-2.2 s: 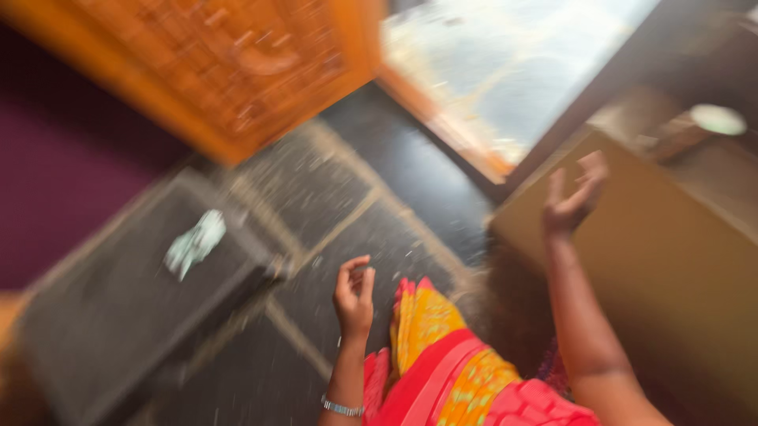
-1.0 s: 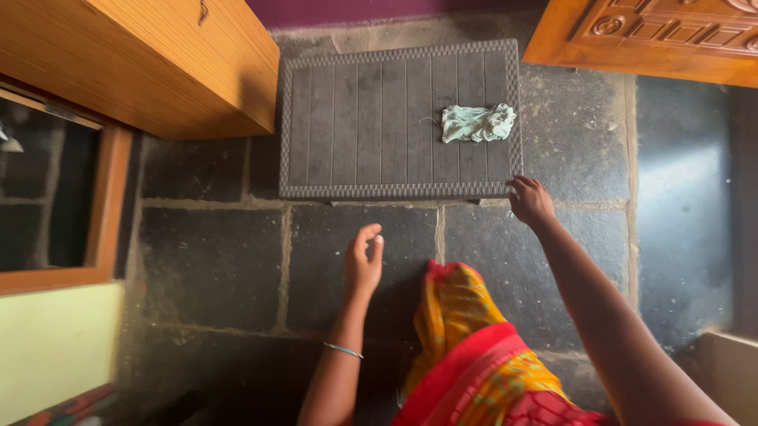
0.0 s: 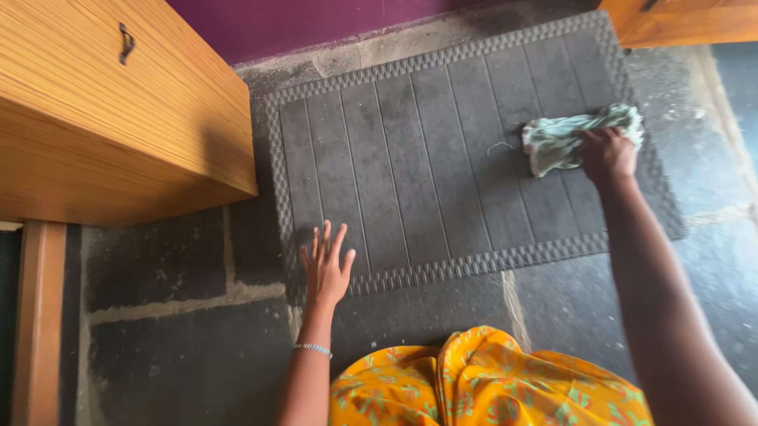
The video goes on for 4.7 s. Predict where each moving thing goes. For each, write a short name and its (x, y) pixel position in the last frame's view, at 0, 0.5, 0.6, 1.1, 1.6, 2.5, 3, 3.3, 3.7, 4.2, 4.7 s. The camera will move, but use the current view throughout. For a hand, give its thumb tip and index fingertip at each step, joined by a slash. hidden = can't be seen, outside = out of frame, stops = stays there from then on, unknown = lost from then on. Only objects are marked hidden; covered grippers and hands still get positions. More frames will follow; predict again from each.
pale green cloth: (580, 138) (575, 130) (569, 137) (379, 191) (410, 173) (357, 256) (300, 222) (297, 236) (320, 297) (485, 265) (333, 281)
left hand: (353, 252)/(343, 225) (353, 251)/(345, 228) (354, 254)/(345, 232) (340, 251)/(335, 232) (336, 250)/(328, 230) (289, 274)/(281, 265) (278, 282)/(281, 265) (274, 277)/(278, 261) (263, 274)/(276, 260) (279, 262)/(276, 253) (283, 256)/(282, 246)
right hand: (577, 147)/(576, 132) (587, 132)/(585, 131) (570, 137)/(577, 136) (410, 204)/(404, 185) (410, 208)/(411, 193) (365, 272)/(351, 258) (293, 236)/(271, 231) (292, 251)/(271, 235) (325, 311)/(297, 305) (485, 274)/(466, 261) (321, 311)/(310, 309)

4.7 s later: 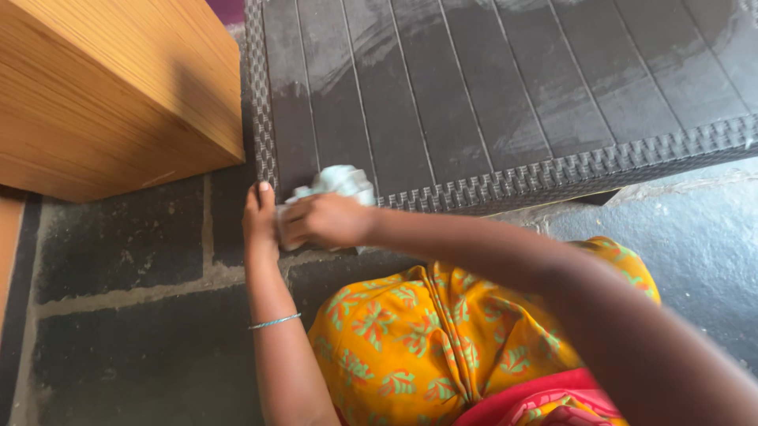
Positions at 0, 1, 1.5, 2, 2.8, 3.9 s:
pale green cloth: (328, 201) (306, 135) (412, 78) (317, 43) (295, 119) (287, 52)
left hand: (262, 182)/(263, 179) (269, 177)/(258, 159) (270, 183)/(262, 181) (276, 185)/(269, 173) (275, 184)/(268, 173) (274, 127)/(257, 119)
right hand: (307, 244)/(293, 239) (310, 170)/(281, 147) (408, 117)/(382, 90) (300, 68)/(276, 53) (290, 138)/(260, 136) (263, 75)/(245, 56)

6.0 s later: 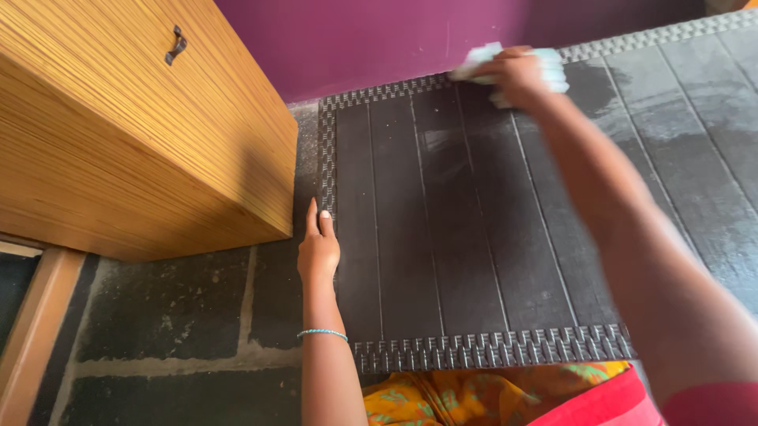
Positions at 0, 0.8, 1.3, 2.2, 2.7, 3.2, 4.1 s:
pale green cloth: (515, 72) (374, 165) outside outside (637, 192) (575, 82) (560, 199)
right hand: (500, 94)/(480, 73) (364, 194)/(349, 171) (725, 152)/outside (726, 177)/(739, 146) (579, 197)/(583, 159) (534, 81)/(546, 49) (518, 197)/(518, 164)

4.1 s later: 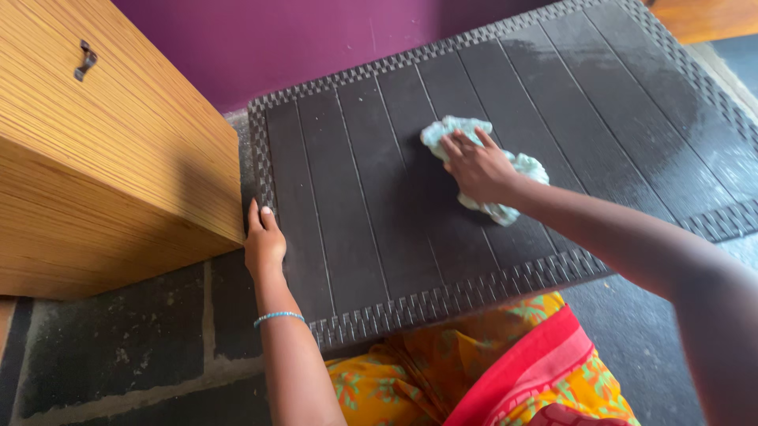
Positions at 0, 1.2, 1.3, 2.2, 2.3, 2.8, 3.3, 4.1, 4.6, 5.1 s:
pale green cloth: (486, 166) (471, 214) (463, 201) (423, 158) (431, 200) (390, 164) (367, 124) (413, 178) (392, 100) (375, 97)
right hand: (449, 170)/(445, 139) (455, 245)/(429, 217) (435, 226)/(418, 196) (387, 172)/(390, 137) (397, 222)/(393, 180) (353, 159)/(349, 130) (333, 115)/(337, 89) (394, 198)/(384, 171) (370, 88)/(362, 71) (354, 76)/(348, 76)

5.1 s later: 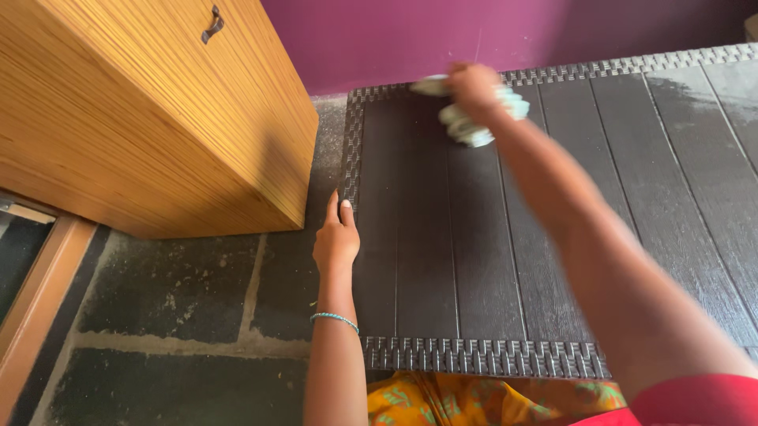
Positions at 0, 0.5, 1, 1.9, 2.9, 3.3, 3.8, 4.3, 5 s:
pale green cloth: (476, 110) (510, 92) (416, 95) (388, 133) (433, 314) (420, 313) (356, 284) (573, 372) outside
left hand: (346, 203)/(335, 192) (346, 207)/(333, 194) (344, 209)/(331, 196) (320, 204)/(322, 205) (321, 301)/(324, 289) (313, 303)/(323, 290) (311, 302)/(323, 291) (331, 277)/(327, 271) (463, 229)/(440, 199)
right hand: (461, 84)/(455, 83) (458, 82)/(446, 84) (367, 96)/(348, 93) (360, 181)/(339, 186) (457, 329)/(438, 304) (428, 352)/(388, 348) (345, 317)/(325, 300) outside/(524, 394) outside

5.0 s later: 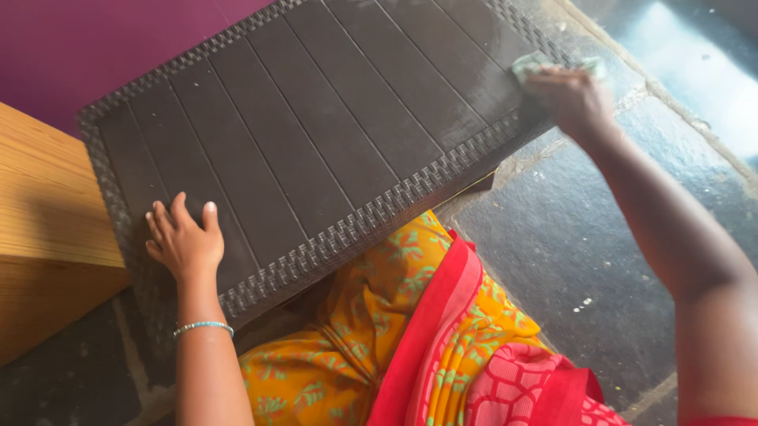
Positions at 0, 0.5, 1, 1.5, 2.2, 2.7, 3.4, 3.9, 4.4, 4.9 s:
pale green cloth: (557, 73) (385, 178) (514, 26) outside (280, 38) outside (267, 43) (321, 8) (338, 1) (331, 4)
left hand: (211, 208)/(181, 196) (212, 189)/(186, 173) (221, 184)/(186, 167) (227, 194)/(193, 176) (227, 202)/(192, 181) (224, 201)/(189, 181) (228, 192)/(194, 173) stops
right hand: (547, 83)/(526, 81) (377, 205)/(352, 189) (507, 30)/(496, 26) outside (276, 58)/(268, 55) outside (278, 56)/(250, 54) (325, 25)/(296, 21) (327, 10)/outside (315, 4)/outside

